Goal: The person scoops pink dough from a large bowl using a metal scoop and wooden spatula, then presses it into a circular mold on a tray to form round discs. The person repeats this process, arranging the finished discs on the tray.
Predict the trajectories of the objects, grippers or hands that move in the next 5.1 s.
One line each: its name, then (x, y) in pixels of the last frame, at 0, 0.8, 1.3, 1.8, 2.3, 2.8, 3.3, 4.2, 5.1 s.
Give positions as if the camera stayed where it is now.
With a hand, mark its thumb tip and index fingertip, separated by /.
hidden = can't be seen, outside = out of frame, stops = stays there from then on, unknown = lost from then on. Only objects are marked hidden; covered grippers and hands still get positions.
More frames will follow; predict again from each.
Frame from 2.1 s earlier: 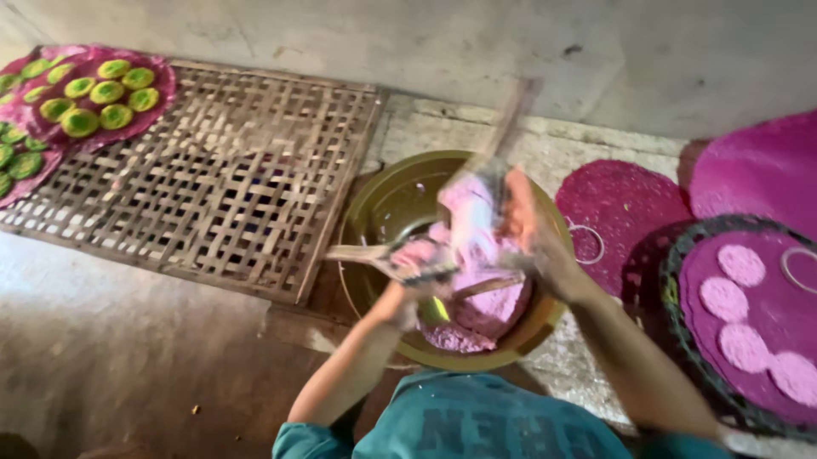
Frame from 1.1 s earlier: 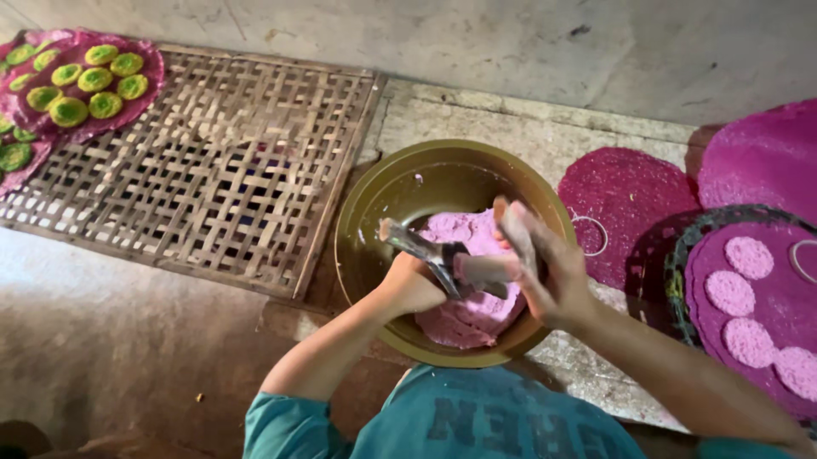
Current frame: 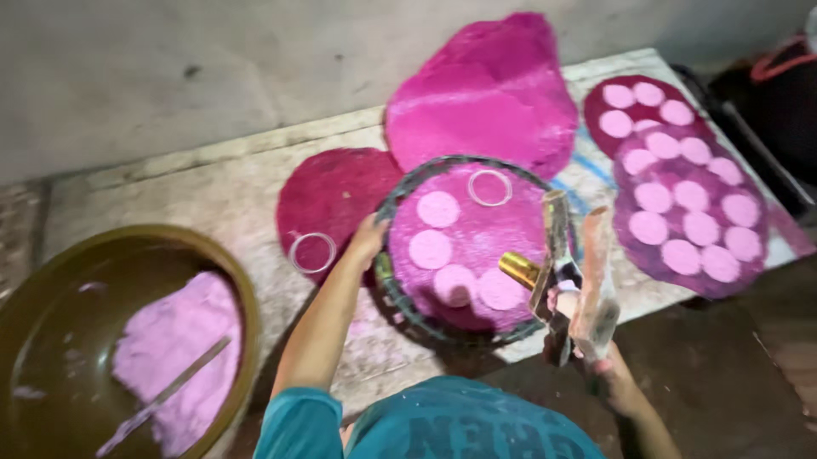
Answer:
hand-lever dough press: (564, 287) (580, 249) (532, 233) (428, 236) (415, 238) (409, 230) (414, 227) (562, 218) (502, 327)
white ring mold: (489, 187) (403, 243) (413, 253) (406, 254) (406, 254) (406, 254) (406, 254) (424, 263) (460, 252)
left hand: (390, 217)/(394, 214) (399, 278)/(399, 257) (418, 271)/(409, 243) (324, 189)/(351, 195) (330, 208)/(346, 214) (321, 190)/(337, 200) (335, 189)/(349, 195) (423, 289)/(418, 230) (497, 337)/(516, 278)
right hand: (609, 366)/(557, 341) (614, 308)/(572, 297) (567, 288)/(523, 289) (475, 229)/(495, 273) (449, 236)/(474, 261) (441, 236)/(458, 257) (450, 228)/(473, 251) (593, 273)/(551, 277) (551, 364)/(556, 308)

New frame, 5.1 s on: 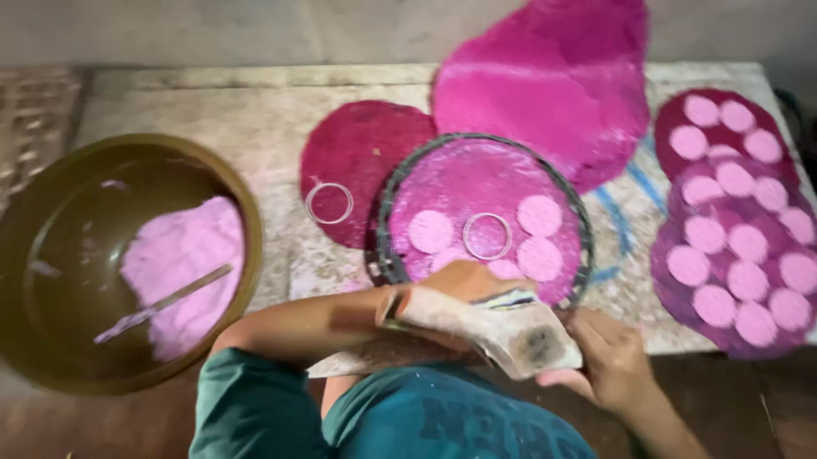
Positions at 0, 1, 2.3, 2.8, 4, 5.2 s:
hand-lever dough press: (504, 329) outside outside (35, 347) (1, 317) outside
long wooden spatula: (166, 302) (120, 320) (196, 348) (138, 302) (57, 316) (140, 317)
left hand: (497, 337)/(535, 284) outside/(1, 401) outside (51, 351)/(1, 298) (33, 332)/outside outside
right hand: (545, 380)/(569, 325) (105, 328)/(92, 314) (182, 357)/(163, 350) (89, 326)/(104, 313) (17, 353)/(12, 330) (132, 328)/(135, 310)

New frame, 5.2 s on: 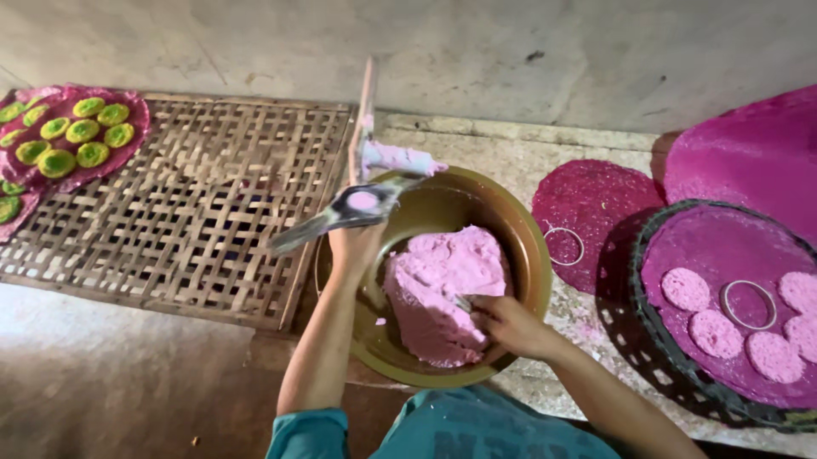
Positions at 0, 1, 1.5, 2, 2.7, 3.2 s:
hand-lever dough press: (364, 199) outside outside outside outside outside
long wooden spatula: (465, 303) (507, 324) stops
left hand: (390, 212)/(377, 197) outside outside (807, 232)/outside (794, 222)/(815, 237) (792, 229)/(816, 240)
right hand: (472, 312)/(464, 296) outside outside outside outside outside

